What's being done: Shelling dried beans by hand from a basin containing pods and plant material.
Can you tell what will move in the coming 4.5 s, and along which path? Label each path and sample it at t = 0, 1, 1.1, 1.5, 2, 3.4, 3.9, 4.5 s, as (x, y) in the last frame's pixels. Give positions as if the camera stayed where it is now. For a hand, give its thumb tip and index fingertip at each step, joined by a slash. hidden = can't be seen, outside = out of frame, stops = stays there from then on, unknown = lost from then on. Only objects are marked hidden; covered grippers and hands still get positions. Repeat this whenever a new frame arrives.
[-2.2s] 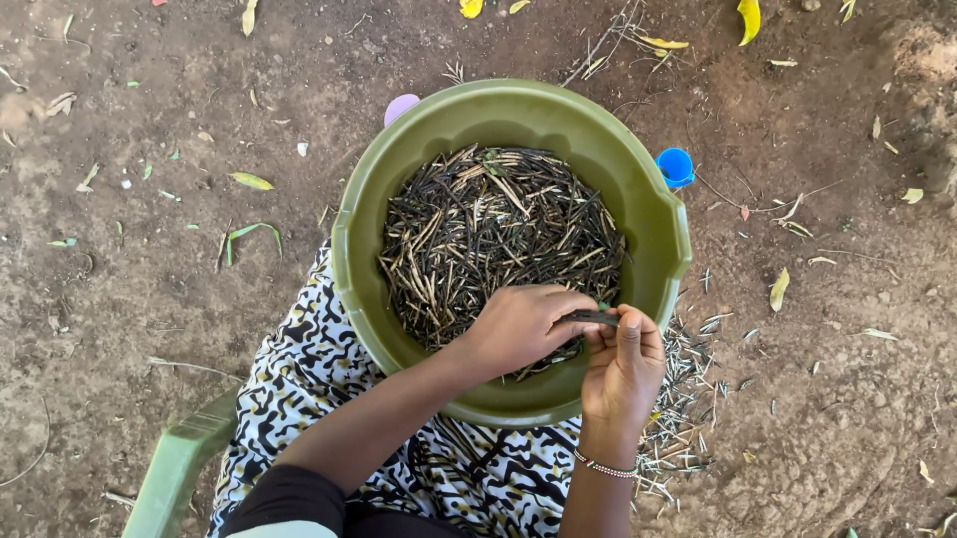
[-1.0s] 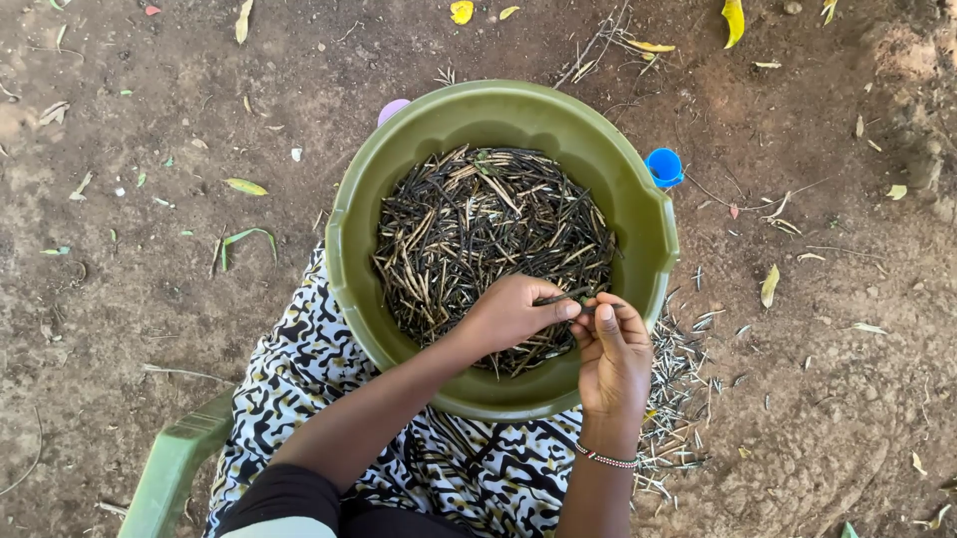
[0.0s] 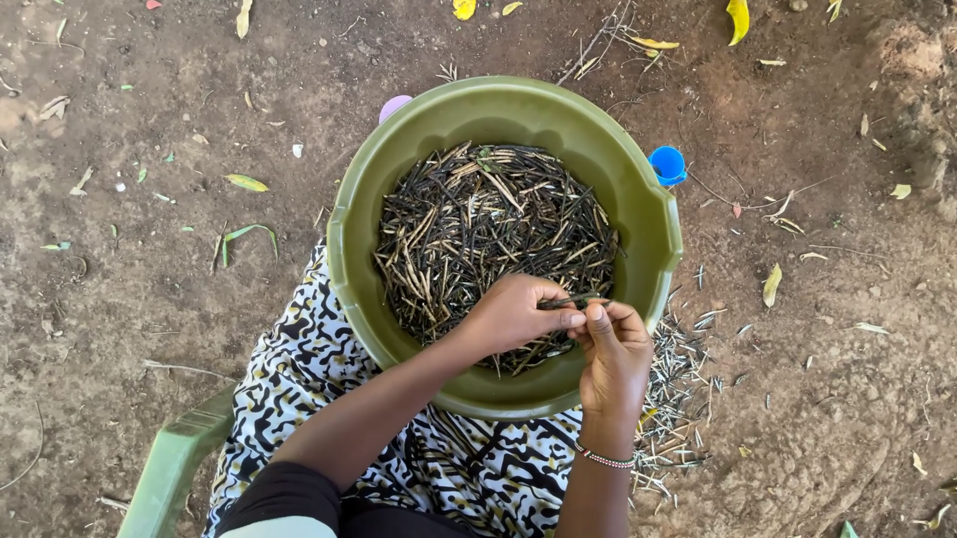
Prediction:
dark dried bean pod: (568, 302) (564, 296) (564, 295) (577, 315) (568, 297) (552, 287) (560, 268) (555, 286)
left hand: (580, 317)/(574, 325) (575, 296)/(580, 302) (576, 294)/(581, 300) (579, 321)/(584, 323) (578, 307)/(574, 312) (572, 294)/(576, 302) (564, 290)/(573, 289) (575, 298)/(579, 300)

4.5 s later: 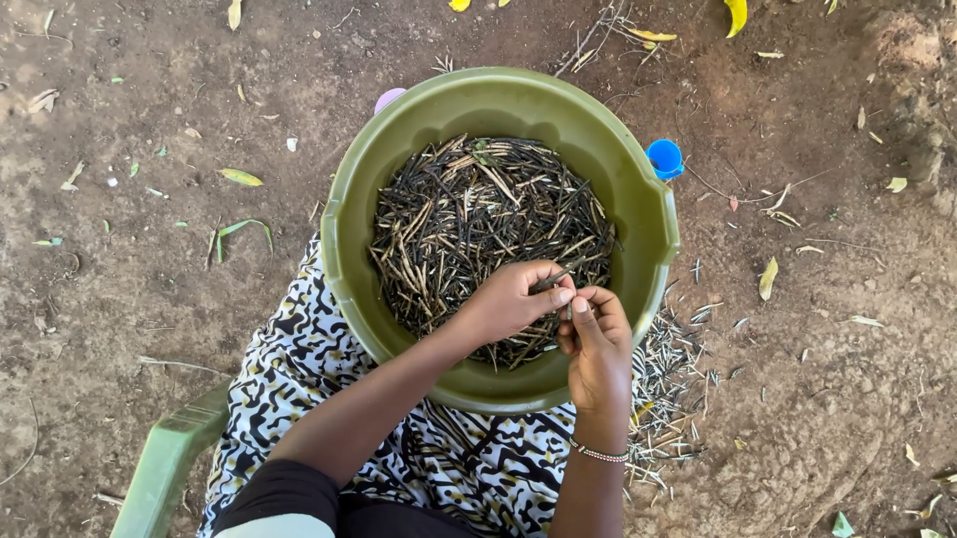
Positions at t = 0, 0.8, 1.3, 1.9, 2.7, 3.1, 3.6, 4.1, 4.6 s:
dark dried bean pod: (550, 279) (549, 259) (533, 256) (552, 289) stops
left hand: (570, 291)/(574, 293) (563, 274)/(568, 283) (536, 238)/(571, 260) (563, 276)/(572, 277) (571, 290)/(566, 271) (572, 292)/(569, 267) (558, 274)/(569, 263) (558, 263)/(567, 270) (561, 272)/(565, 267)
right hand: (581, 299)/(581, 294) (606, 303)/(605, 292) (659, 314)/(673, 298) (548, 307)/(532, 312) (551, 296)/(551, 298) (548, 301)/(558, 299) (551, 302)/(557, 301) (555, 296)/(540, 289) (553, 301)/(542, 291)

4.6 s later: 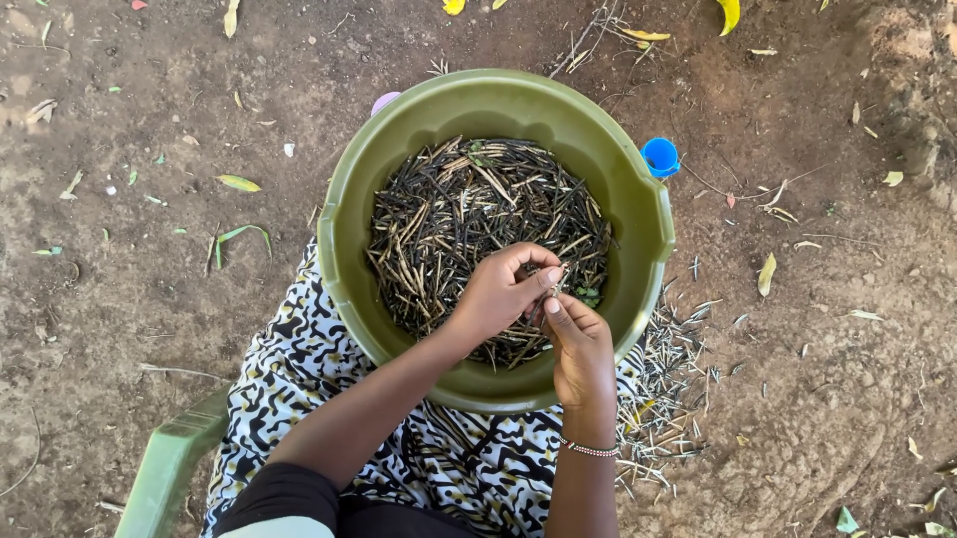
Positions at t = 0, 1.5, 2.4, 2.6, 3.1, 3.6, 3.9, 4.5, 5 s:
short tan bean pod: hidden (535, 276) (545, 279) (569, 285) (567, 279) (567, 279) (568, 279) (537, 263) (540, 263)
left hand: (557, 270)/(561, 265) (550, 264)/(570, 233) (562, 275)/(571, 255) (565, 281)/(570, 266) (562, 286)/(568, 271) (559, 285)/(565, 274) (558, 282)/(560, 272) (522, 243)/(525, 238) (525, 247)/(531, 237)
right hand: (550, 299)/(539, 290) (531, 306)/(516, 309) (538, 295)/(530, 294) (560, 296)/(550, 295) (555, 295)/(553, 296) (553, 295)/(552, 295) (560, 294)/(558, 297) (620, 300)/(613, 297) (582, 296)/(584, 291)

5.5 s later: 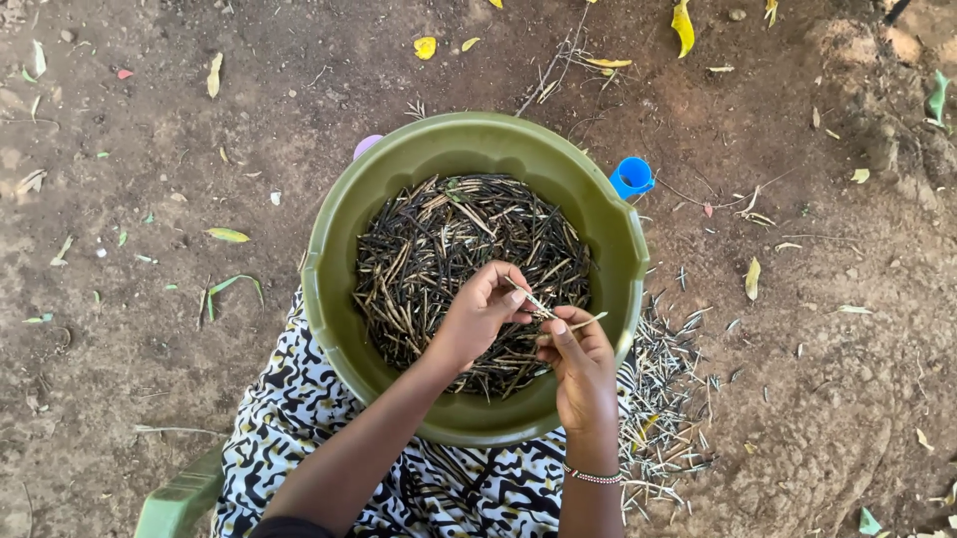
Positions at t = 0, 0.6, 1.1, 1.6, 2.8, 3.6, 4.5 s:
left hand: (522, 290)/(524, 282) (547, 321)/(540, 296) (531, 302)/(529, 296) (512, 280)/(521, 290) (518, 302)/(531, 295) (482, 267)/(496, 262) (463, 231)/(482, 215)
right hand: (559, 322)/(560, 311) (561, 324)/(563, 315) (553, 326)/(551, 317) (551, 328)/(551, 318) (574, 326)/(561, 300) (696, 353)/(686, 334) (611, 332)/(611, 318)

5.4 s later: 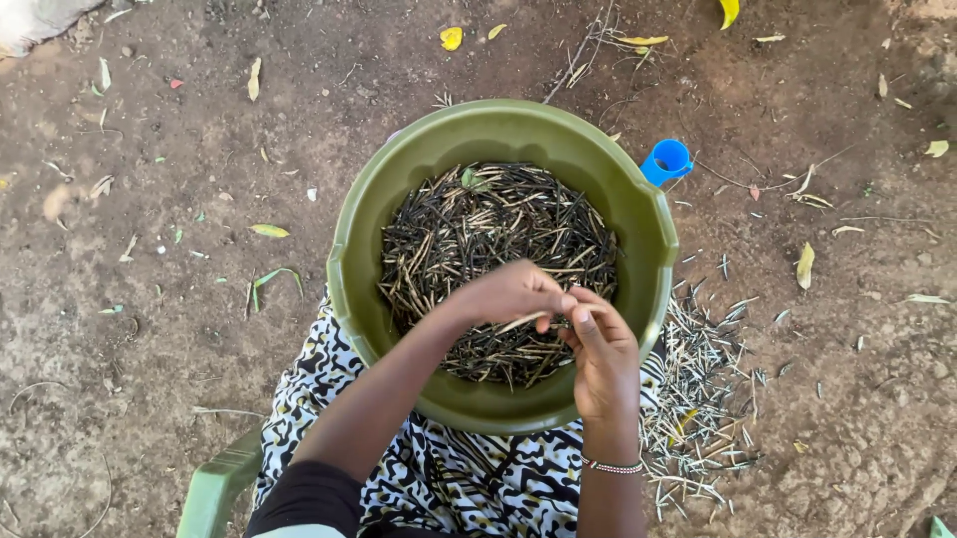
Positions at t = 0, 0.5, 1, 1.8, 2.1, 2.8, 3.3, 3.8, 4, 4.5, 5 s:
long pale bean pod: (544, 314) (576, 331) (576, 319) (584, 311) (585, 314) (580, 318) (582, 308) (589, 308) (593, 309) (594, 322) (597, 317)
left hand: (571, 298)/(566, 318) (573, 332)/(574, 346) (573, 321)/(577, 330) (558, 314)/(567, 314) (554, 310)/(566, 309) (551, 315)/(561, 317) (555, 314)/(561, 314) (555, 306)/(563, 306) (554, 309)/(563, 307) (559, 310)/(565, 310) (566, 322)/(560, 324)
right hand: (582, 308)/(580, 292) (599, 314)/(593, 304) (596, 308)/(597, 290) (564, 311)/(572, 298) (564, 314)/(574, 299) (562, 317)/(573, 303) (566, 313)/(579, 295) (569, 312)/(583, 299) (568, 312)/(584, 299) (568, 316)/(587, 310) (601, 320)/(615, 303)

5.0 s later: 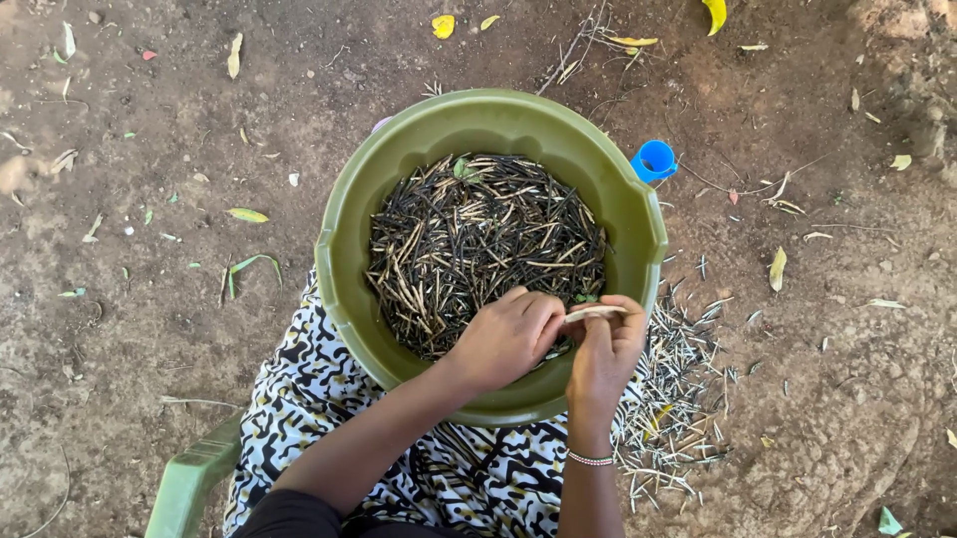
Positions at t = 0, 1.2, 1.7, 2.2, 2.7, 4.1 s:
long pale bean pod: (591, 312) (576, 311) (577, 313) (562, 316) (547, 263) hidden
left hand: (561, 317)/(555, 319) (544, 315)/(542, 318) (548, 308)/(549, 295) (542, 322)/(542, 313) (508, 292)/(517, 290) (538, 284)/(539, 276)
right hand: (594, 315)/(608, 299) (606, 312)/(587, 294) (558, 312)/(568, 298) (575, 309)/(563, 302) (600, 316)/(585, 306) (626, 309)/(634, 287)

